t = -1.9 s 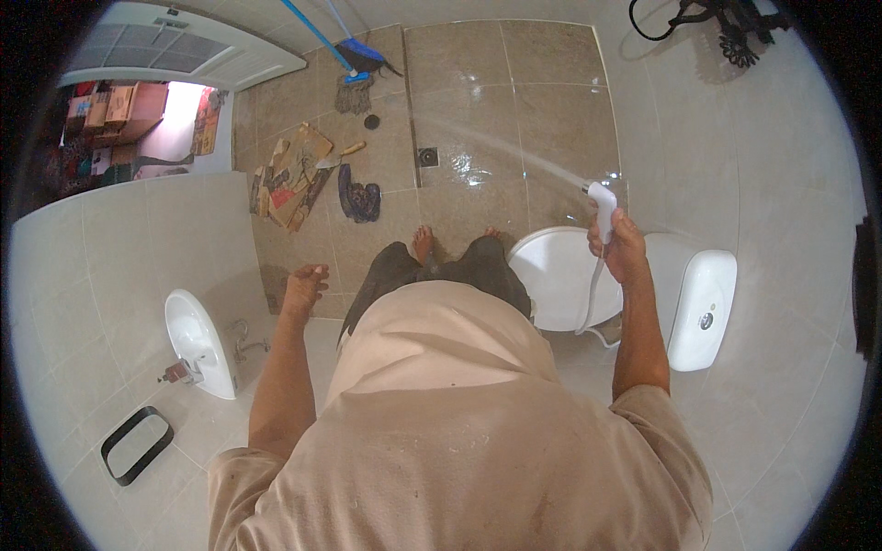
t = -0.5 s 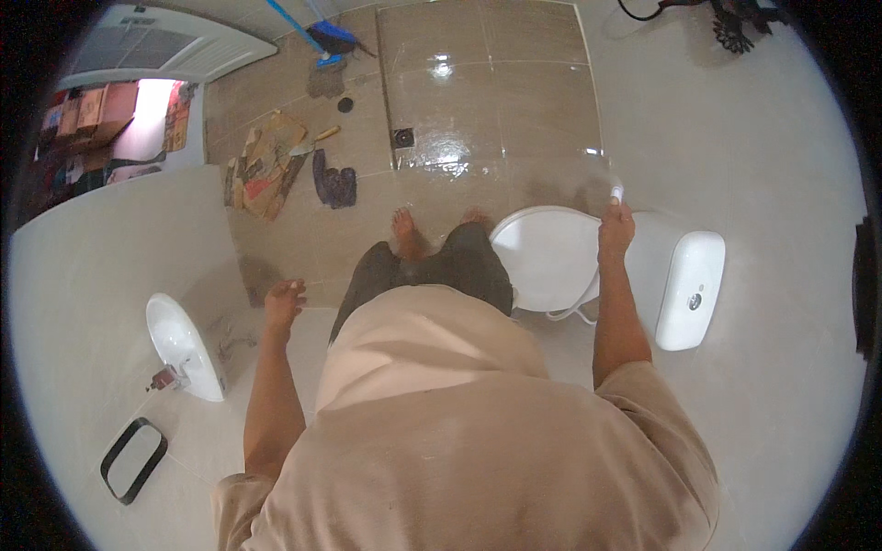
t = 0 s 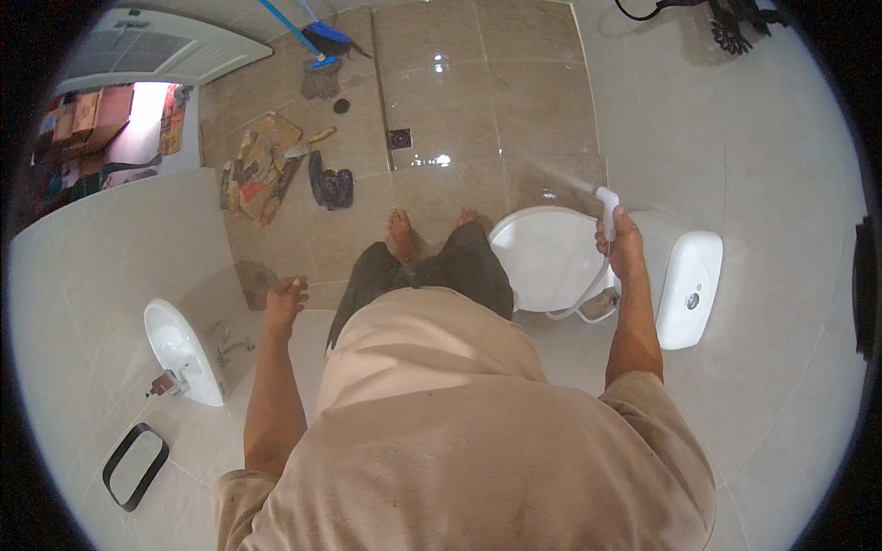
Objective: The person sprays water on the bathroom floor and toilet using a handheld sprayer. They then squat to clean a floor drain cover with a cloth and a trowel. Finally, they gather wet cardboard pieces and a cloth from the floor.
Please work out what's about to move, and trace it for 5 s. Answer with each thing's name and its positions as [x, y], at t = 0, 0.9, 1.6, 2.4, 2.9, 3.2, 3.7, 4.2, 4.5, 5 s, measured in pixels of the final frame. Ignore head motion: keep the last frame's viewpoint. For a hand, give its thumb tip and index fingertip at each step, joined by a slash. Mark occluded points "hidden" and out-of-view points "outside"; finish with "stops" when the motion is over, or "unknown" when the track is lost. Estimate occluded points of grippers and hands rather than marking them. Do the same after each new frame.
white handheld bidet sprayer: [608, 204] [646, 196] [607, 200] [597, 189] [567, 187] [507, 195] [502, 211] [582, 208] [582, 193] [600, 188]
left hand: [300, 278]/[304, 280] [298, 276]/[301, 276] [300, 281]/[305, 283] [298, 269]/[301, 272] [294, 230]/[300, 232] [266, 190]/[273, 193] [274, 176]/[279, 182] [309, 171]/[311, 175] [342, 171]/[343, 176] [329, 193]/[333, 196]
right hand: [620, 205]/[606, 212] [660, 207]/[638, 189] [620, 203]/[602, 207] [600, 197]/[589, 202] [561, 207]/[574, 189] [503, 210]/[518, 190] [494, 226]/[512, 211] [590, 212]/[577, 219] [587, 187]/[578, 201] [605, 180]/[597, 194]

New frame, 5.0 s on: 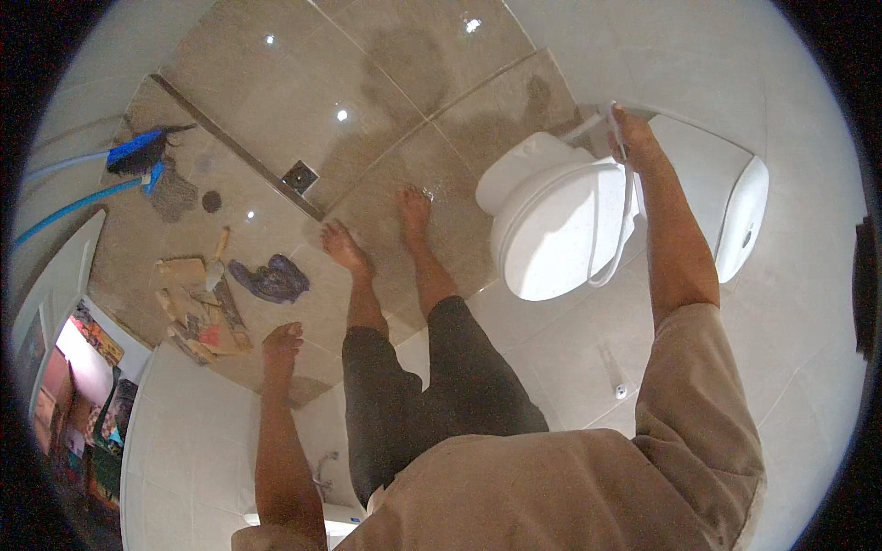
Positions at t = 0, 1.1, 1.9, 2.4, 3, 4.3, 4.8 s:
white handheld bidet sprayer: [611, 116] [464, 180] [434, 226] [420, 300] [412, 283] [413, 294] [412, 292]
left hand: [294, 331]/[300, 325] [343, 298]/[349, 295] [342, 312]/[347, 308] [350, 232]/[338, 220] [341, 227]/[334, 219] stops
right hand: [615, 105]/[606, 122] [468, 172]/[472, 190] [436, 222]/[449, 236] [431, 310]/[422, 288] [423, 298]/[410, 272] [427, 308]/[414, 285] [420, 311]/[414, 283]

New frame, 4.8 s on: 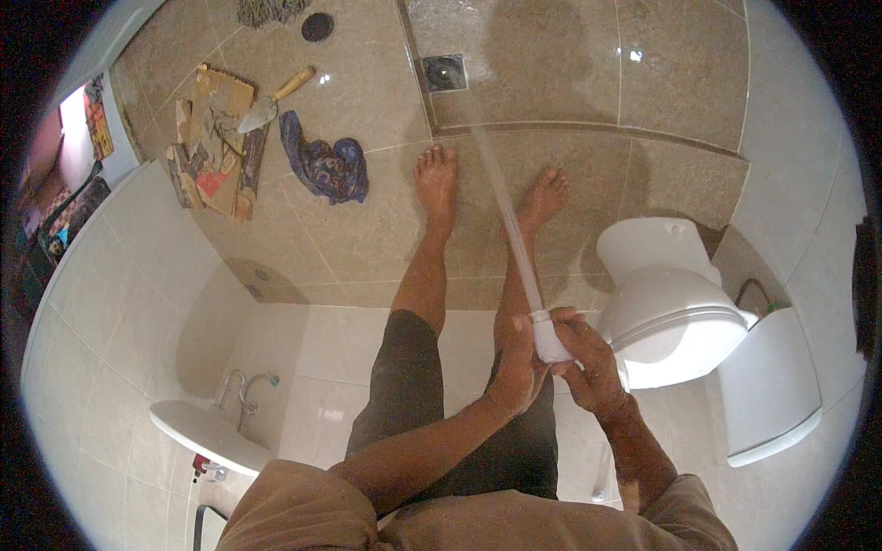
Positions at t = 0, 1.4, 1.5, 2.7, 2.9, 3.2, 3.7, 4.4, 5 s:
white handheld bidet sprayer: [549, 339] [678, 310] [686, 314] [699, 249] [697, 235] [698, 237] [707, 247] [714, 363] [746, 321]
left hand: [450, 162]/[445, 150] [446, 164]/[443, 149] [444, 163]/[440, 150] [669, 268]/[669, 243] [673, 267]/[672, 240] [668, 273]/[666, 244] [461, 161]/[456, 155] [475, 367]/[462, 339] [402, 472]/[388, 443]
right hand: [549, 371]/[554, 326] [708, 300]/[698, 267] [720, 286]/[705, 254] [714, 230]/[686, 219] [684, 248]/[679, 222] [688, 252]/[682, 224] [692, 255]/[685, 239] [687, 358]/[696, 360] [723, 315]/[738, 321]

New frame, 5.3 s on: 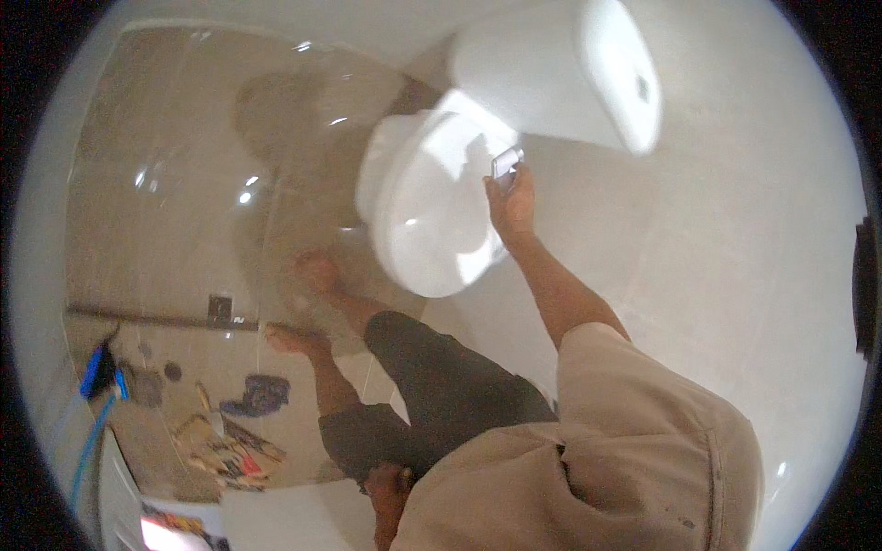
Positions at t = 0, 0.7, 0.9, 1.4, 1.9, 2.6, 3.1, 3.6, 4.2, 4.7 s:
white handheld bidet sprayer: [506, 165] [642, 317] [633, 316] [627, 322] [611, 391] hidden hidden hidden hidden hidden
round black drain cover: [172, 372] [172, 372] [172, 372] [172, 372] [172, 372] [172, 372] [174, 374] [162, 399] [154, 370] [151, 344]
small round gray drain strainer: [144, 347] [144, 347] [144, 347] [144, 347] [144, 347] [144, 347] [146, 356] hidden hidden [215, 321]
left hand: [408, 476]/[392, 465] [355, 458]/[347, 455] [350, 462]/[343, 459] [362, 460]/[353, 454] [411, 490]/[408, 493] [221, 399]/[220, 397] [186, 377]/[169, 378] [166, 401]/[155, 404] [150, 392]/[151, 379] [142, 363]/[148, 354]
right hand: [496, 182]/[520, 169] [630, 311]/[648, 319] [620, 310]/[639, 317] [610, 315]/[638, 323] [480, 416]/[466, 393] [258, 316]/[245, 307] [150, 360]/[138, 359] [130, 354]/[121, 348] [180, 268]/[182, 258] [157, 361]/[159, 355]

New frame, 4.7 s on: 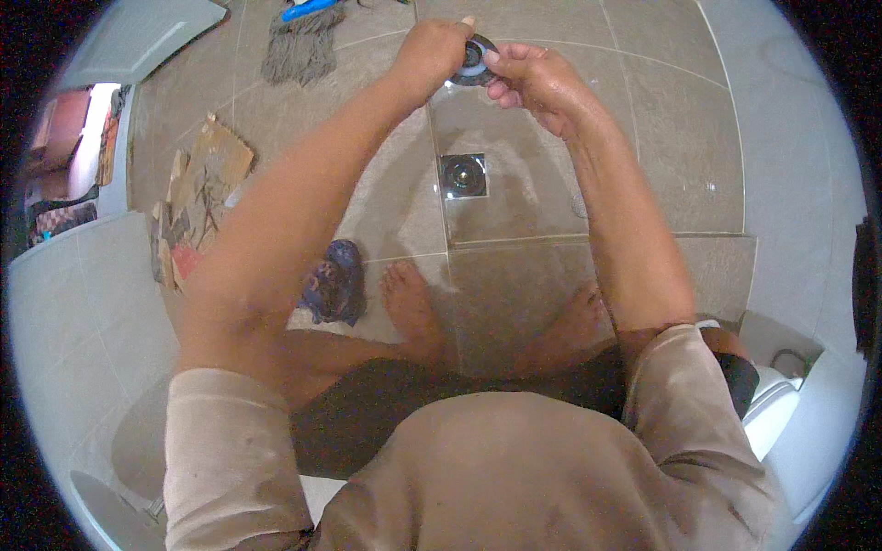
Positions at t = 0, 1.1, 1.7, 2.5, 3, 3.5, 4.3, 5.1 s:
round black drain cover: [473, 59] [494, 93] [489, 99] [507, 177] [523, 164] [532, 162] [461, 183] [464, 185]
left hand: [474, 26]/[467, 47] [483, 100]/[481, 100] [478, 100]/[492, 104] [490, 209]/[494, 211] [476, 210]/[451, 172] [493, 218]/[487, 188] [456, 193]/[467, 199] [469, 195]/[465, 213]
right hand: [485, 59]/[483, 67] [512, 98]/[508, 99] [509, 112]/[518, 92] [519, 174]/[517, 172] [535, 164]/[536, 160] [543, 163]/[545, 160] [477, 184]/[478, 177] [481, 184]/[489, 177]

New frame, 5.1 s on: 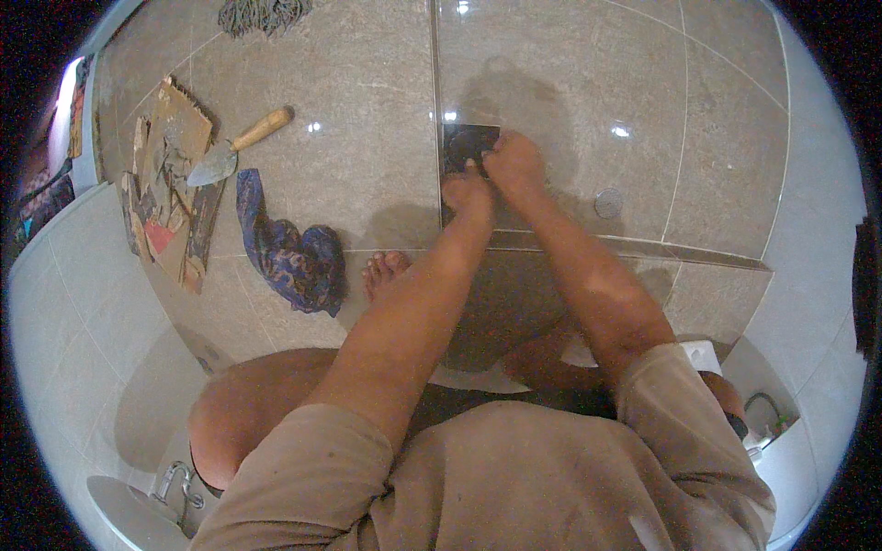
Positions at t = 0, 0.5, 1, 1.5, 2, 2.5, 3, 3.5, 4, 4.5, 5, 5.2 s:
left hand: [472, 161]/[465, 179] [465, 164]/[475, 171] [462, 167]/[470, 164] [462, 167]/[469, 161] [459, 165]/[469, 162] [459, 166]/[467, 163] [463, 168]/[470, 162] [478, 191]/[452, 155] [470, 189]/[458, 156] [476, 194]/[461, 158] [476, 191]/[472, 162] [477, 186]/[475, 158]
right hand: [488, 155]/[498, 146] [487, 142]/[495, 140] [472, 138]/[486, 133] [485, 144]/[492, 137] [503, 157]/[495, 137] [501, 154]/[494, 129] [487, 152]/[490, 135] [484, 142]/[498, 139] stops

